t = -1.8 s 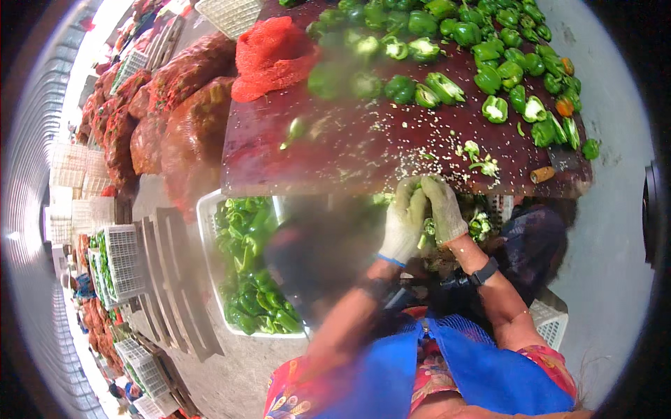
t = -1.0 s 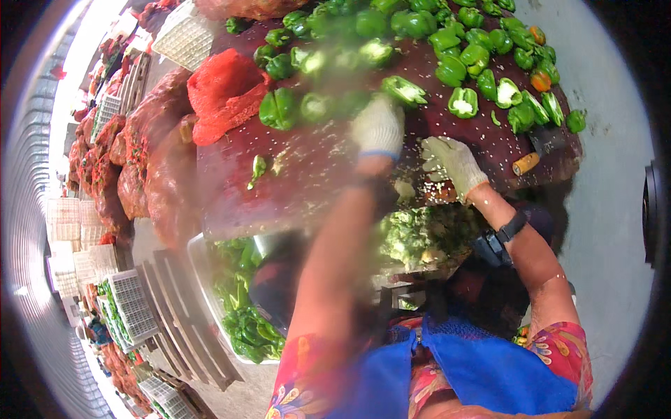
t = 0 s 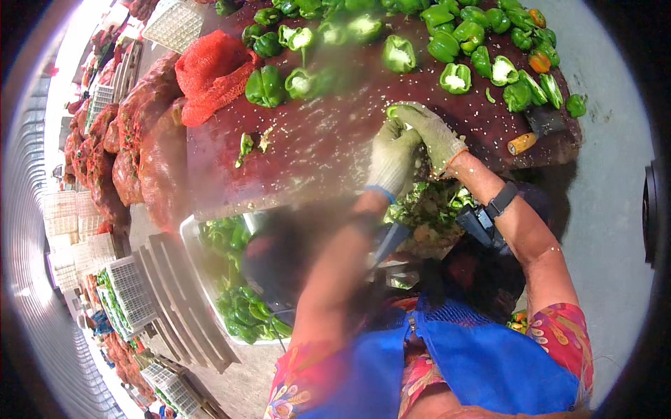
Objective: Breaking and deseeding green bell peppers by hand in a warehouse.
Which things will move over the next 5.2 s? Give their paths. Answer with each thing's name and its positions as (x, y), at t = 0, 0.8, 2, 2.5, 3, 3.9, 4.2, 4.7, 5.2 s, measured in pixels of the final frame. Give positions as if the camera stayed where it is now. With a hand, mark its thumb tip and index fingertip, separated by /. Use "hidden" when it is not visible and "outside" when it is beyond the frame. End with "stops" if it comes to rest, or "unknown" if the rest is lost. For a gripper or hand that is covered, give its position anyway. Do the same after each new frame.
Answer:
green pepper half: (396, 113) (420, 112) (420, 138) (411, 136) (400, 128) (510, 130) (600, 277) hidden hidden
left hand: (422, 131)/(418, 124) (384, 139)/(381, 137) (406, 138)/(404, 134) (376, 134)/(362, 124) (397, 139)/(387, 142) (370, 178)/(366, 161) (331, 168)/(343, 159) (353, 171)/(351, 156) (400, 68)/(397, 56)
right hand: (404, 127)/(394, 114) (419, 128)/(414, 97) (429, 157)/(407, 115) (403, 135)/(398, 129) (413, 137)/(397, 123) (522, 143)/(500, 131) (607, 274)/(603, 268) (582, 256)/(586, 238) (439, 101)/(434, 96)

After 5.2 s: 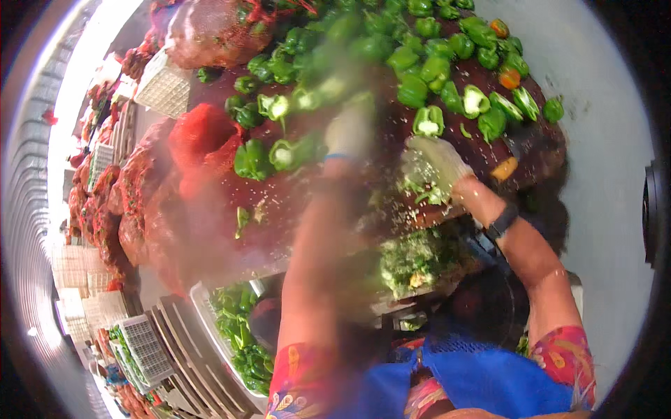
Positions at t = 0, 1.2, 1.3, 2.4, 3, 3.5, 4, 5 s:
long green pepper half: (361, 104) (393, 170) (392, 170) (432, 175) (448, 159) (404, 167) (417, 149) (436, 143)
green pepper half: (428, 122) (428, 122) (428, 122) (432, 124) (413, 141) (378, 170) (370, 167) (370, 167)
left hand: (374, 123)/(369, 111) (397, 186)/(396, 169) (394, 185)/(393, 169) (416, 135)/(417, 122) (422, 161)/(418, 151) (372, 169)/(374, 165) (369, 170)/(359, 154) (430, 162)/(421, 151)
right hand: (414, 150)/(409, 145) (390, 141)/(382, 148) (390, 140)/(382, 146) (428, 144)/(425, 154) (450, 128)/(440, 143) (404, 136)/(396, 153) (414, 130)/(402, 137) (413, 137)/(401, 140)

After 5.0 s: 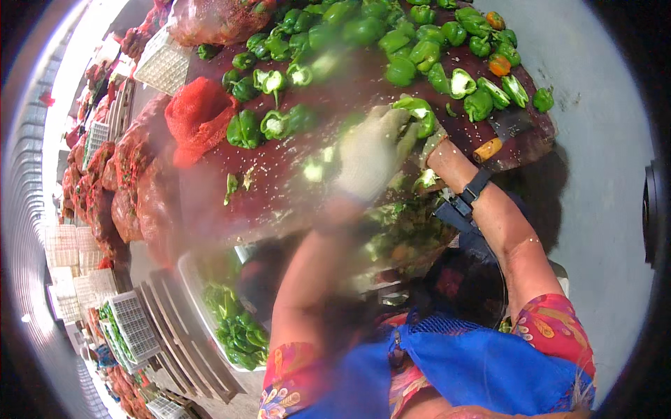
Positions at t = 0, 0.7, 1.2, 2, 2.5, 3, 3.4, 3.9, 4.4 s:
long green pepper half: (417, 115) (392, 140) (372, 138) (397, 132) (409, 135) (411, 122) (399, 90) (255, 216) hidden
green pepper half: (354, 124) (354, 124) (354, 124) (354, 124) (353, 129) (350, 108) (372, 120) (227, 261) hidden
left hand: (411, 132)/(402, 122) (391, 135)/(385, 127) (384, 145)/(376, 127) (392, 132)/(397, 133) (363, 132)/(355, 126) (356, 124)/(344, 112) (397, 116)/(378, 106) (259, 239)/(249, 211) (206, 292)/(200, 288)
right hand: (396, 111)/(384, 113) (390, 120)/(385, 122) (377, 161)/(375, 114) (401, 145)/(397, 122) (420, 113)/(403, 126) (412, 122)/(407, 106) (408, 107)/(398, 87) (261, 212)/(247, 186) (303, 254)/(295, 234)

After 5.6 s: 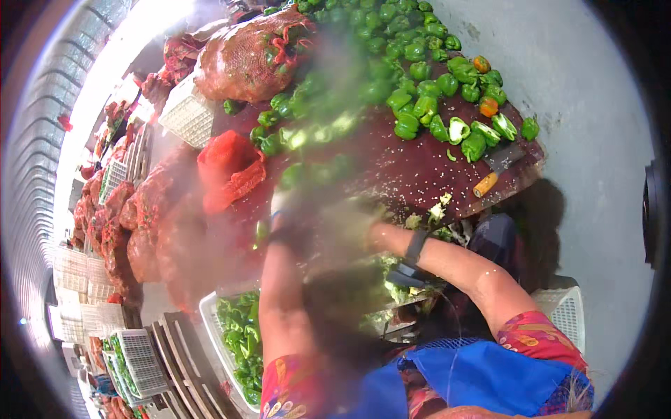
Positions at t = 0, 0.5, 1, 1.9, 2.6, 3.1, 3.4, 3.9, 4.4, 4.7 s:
large green pepper piece: (294, 176) (315, 186) (309, 196) (298, 212) (311, 198) (277, 210) (279, 215) (259, 222) (284, 221) (284, 221)
green pepper half with core: (320, 173) (320, 173) (320, 173) (329, 190) (336, 178) (320, 188) (310, 194) (293, 203) (331, 196) (325, 192)
left hand: (303, 188)/(288, 185) (329, 203)/(319, 194) (327, 206)/(312, 205) (325, 210)/(313, 204) (345, 194)/(341, 191) (328, 210)/(313, 197) (319, 228)/(306, 217) (293, 223)/(285, 221) (330, 219)/(327, 220) (328, 212)/(328, 206)
right hand: (321, 230)/(311, 218) (329, 188)/(327, 179) (326, 199)/(324, 192) (337, 182)/(345, 168) (351, 199)/(347, 182) (327, 200)/(321, 191) (309, 210)/(308, 203) (298, 214)/(306, 205) (339, 202)/(343, 192) (343, 202)/(344, 199)

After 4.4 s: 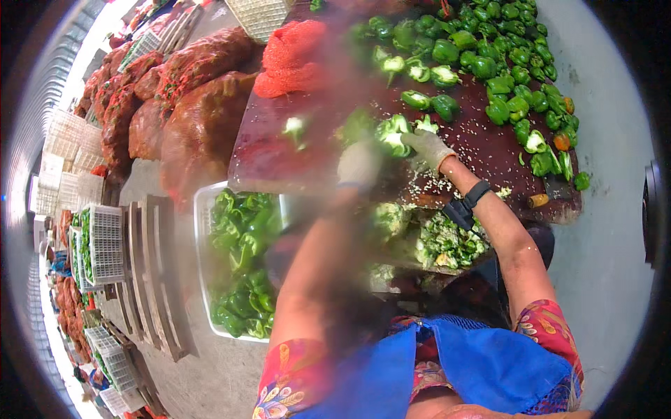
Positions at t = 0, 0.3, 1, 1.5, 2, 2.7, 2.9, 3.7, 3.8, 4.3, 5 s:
green pepper half with core: (393, 134) (393, 127) (394, 126) (394, 128) (394, 141) (388, 135) (384, 137) (386, 146) (389, 142) (388, 135) (388, 135)
small green pepper piece: hidden hidden hidden hidden hidden hidden hidden (383, 173) (385, 175) (399, 170) (411, 199)
left hand: (386, 156)/(381, 156) (391, 148)/(391, 142) (404, 152)/(400, 142) (401, 153)/(400, 142) (392, 156)/(398, 142) (386, 165)/(389, 153) (386, 157)/(387, 147) (380, 171)/(388, 162) (382, 173)/(389, 165) (389, 169)/(394, 173) (407, 189)/(415, 185)
right hand: (401, 144)/(404, 137) (404, 146)/(403, 144) (407, 150)/(403, 149) (402, 153)/(398, 145) (397, 144)/(388, 132) (391, 136)/(388, 129) (386, 130)/(396, 131) (387, 129)/(406, 129) (396, 126)/(410, 124) (390, 193)/(391, 174) (436, 186)/(421, 183)

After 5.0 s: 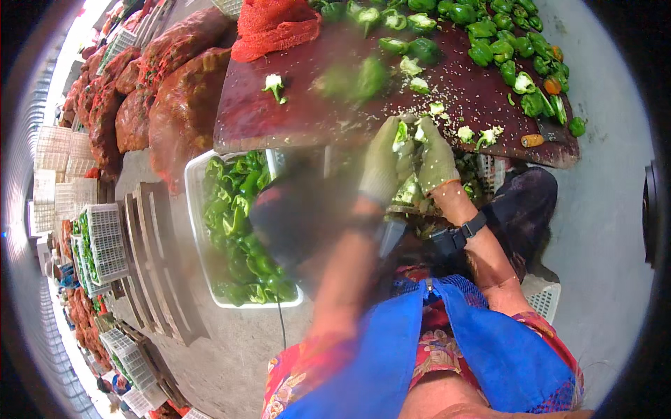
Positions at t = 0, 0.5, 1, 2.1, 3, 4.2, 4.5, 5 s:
green pepper half with core: (370, 79) (370, 79) (370, 79) (383, 91) (350, 98) (347, 103) (355, 91) (366, 85)
left hand: (395, 126)/(403, 123) (394, 153)/(390, 138) (322, 116)/(317, 100) (397, 95)/(395, 89) (386, 118)/(369, 124) (369, 118)/(373, 108) (368, 121)/(374, 109) (353, 101)/(357, 99)
right hand: (425, 123)/(409, 123) (406, 146)/(393, 130) (378, 122)/(370, 113) (412, 113)/(400, 93) (387, 108)/(391, 98) (363, 113)/(361, 118) (361, 93)/(358, 106) (380, 84)/(374, 100)

